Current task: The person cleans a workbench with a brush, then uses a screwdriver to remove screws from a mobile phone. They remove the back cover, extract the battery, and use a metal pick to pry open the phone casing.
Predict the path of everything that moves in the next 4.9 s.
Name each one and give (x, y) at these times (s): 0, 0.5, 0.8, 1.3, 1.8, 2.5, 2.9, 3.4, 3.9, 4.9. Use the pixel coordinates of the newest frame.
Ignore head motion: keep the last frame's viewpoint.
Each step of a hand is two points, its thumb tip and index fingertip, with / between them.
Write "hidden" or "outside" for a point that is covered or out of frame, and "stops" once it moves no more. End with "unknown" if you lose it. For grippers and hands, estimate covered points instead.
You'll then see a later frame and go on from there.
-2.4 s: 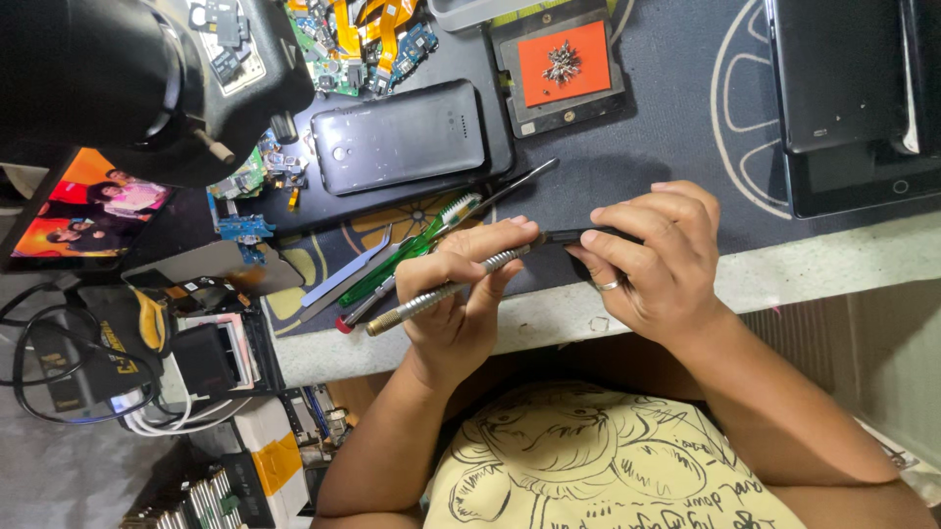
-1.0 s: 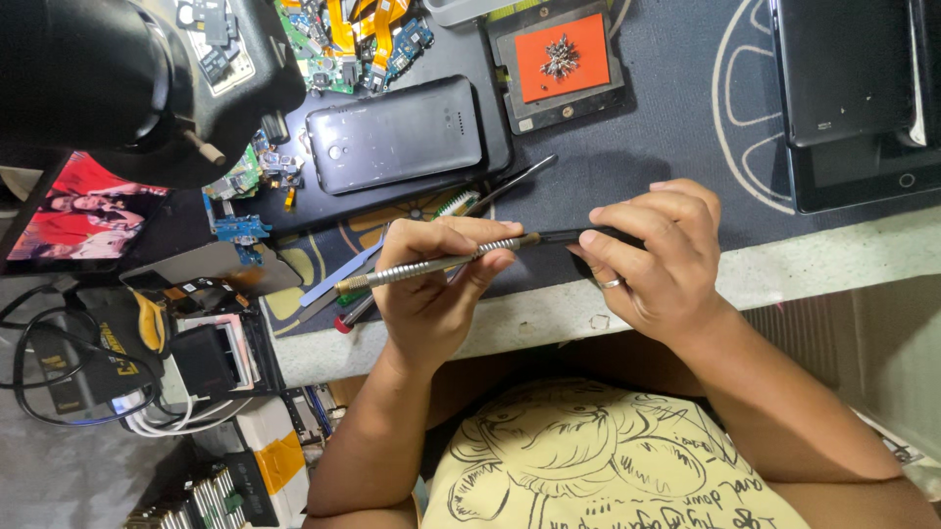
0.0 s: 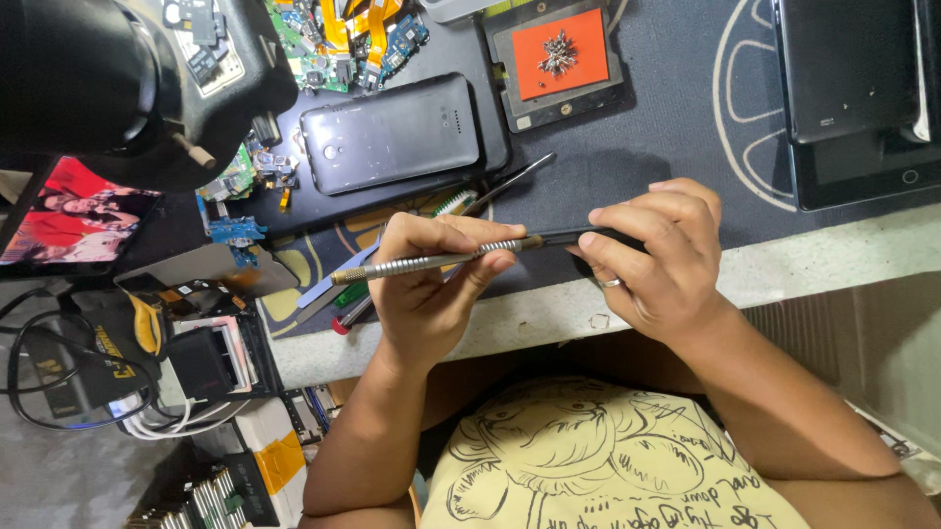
ribbed metal craft knife with brass ends: (438, 260) (459, 297) (444, 224) (426, 270) (430, 267) (434, 267) (433, 242) (434, 260) (433, 263) (443, 270)
left hand: (503, 253)/(460, 244) (534, 266)/(491, 262) (523, 232)/(475, 225) (497, 256)/(454, 247) (497, 256)/(451, 247) (503, 258)/(457, 249) (509, 242)/(469, 232) (508, 248)/(465, 239) (509, 259)/(466, 249) (503, 256)/(460, 247)
right hand: (579, 250)/(590, 241) (589, 251)/(587, 241) (595, 251)/(586, 240) (576, 243)/(591, 230) (578, 245)/(592, 233) (579, 246)/(593, 235) (580, 252)/(592, 238) (571, 246)/(592, 233) (559, 262)/(592, 242) (560, 257)/(595, 233)

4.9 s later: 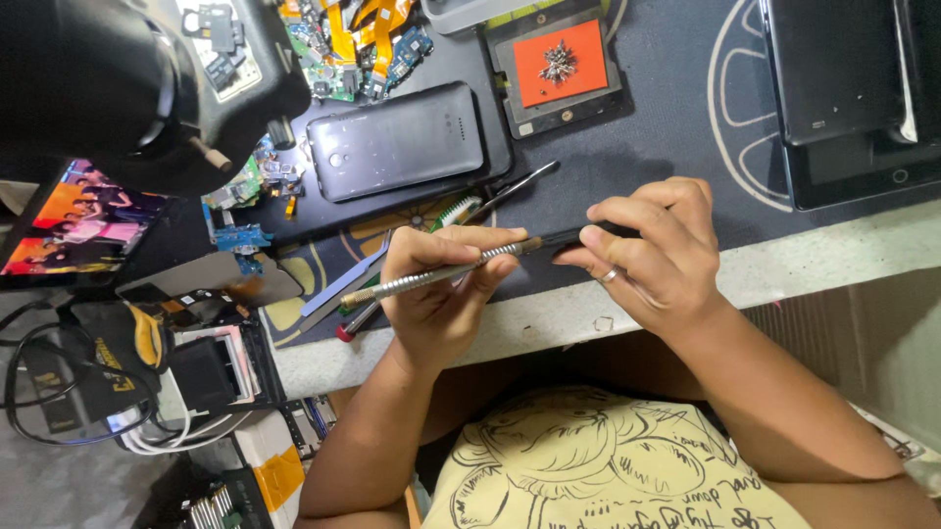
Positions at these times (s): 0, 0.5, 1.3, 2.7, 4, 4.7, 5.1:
ribbed metal craft knife with brass ends: (445, 272) (448, 272) (450, 211) (515, 350) stops
long thin metal pick: (487, 204) (487, 204) (487, 204) (487, 204) (704, 113) (725, 208) (708, 211)
left hand: (503, 258)/(462, 250) (513, 261)/(469, 253) (521, 228)/(479, 216) (547, 283)/(520, 295) (547, 284)/(515, 305) stops
right hand: (559, 258)/(592, 234) (560, 259)/(593, 238) (558, 262)/(593, 241) (601, 195)/(599, 182) (686, 144)/(674, 112) (597, 254)/(604, 236) (587, 250)/(585, 234)

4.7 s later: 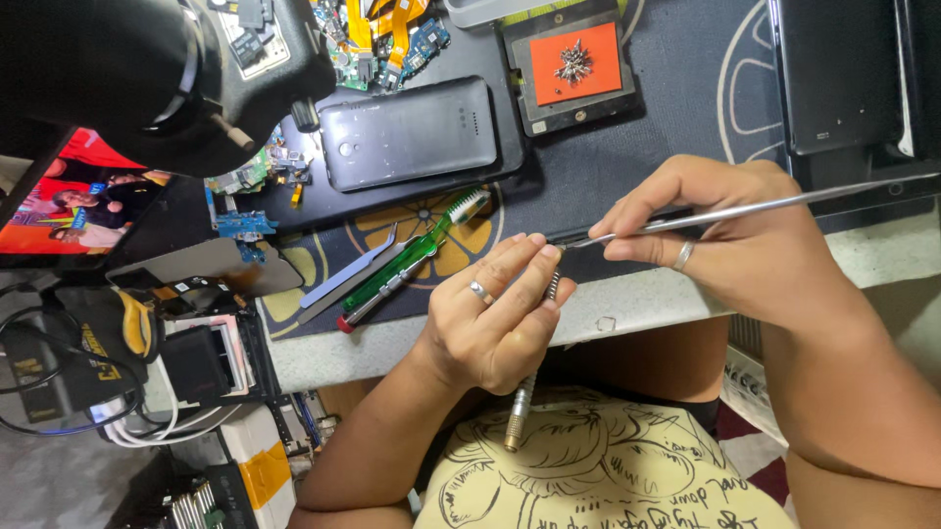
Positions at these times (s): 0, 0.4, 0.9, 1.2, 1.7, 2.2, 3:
ribbed metal craft knife with brass ends: (537, 350) (536, 351) (530, 352) (471, 309) (450, 272) (472, 253) (460, 255)
long thin metal pick: (750, 209) (733, 211) (677, 214) (705, 278) (714, 279) (732, 295) (729, 258)
left hand: (571, 279)/(537, 298) (570, 285)/(537, 301) (571, 284)/(534, 304) (540, 269)/(511, 273) (511, 261)/(472, 251) (534, 253)/(497, 238) (522, 258)/(486, 246)
right hand: (620, 251)/(628, 234) (610, 247)/(609, 231) (598, 250)/(602, 232) (586, 257)/(597, 239) (588, 250)/(603, 238) (598, 277)/(618, 262) (603, 256)/(619, 244)

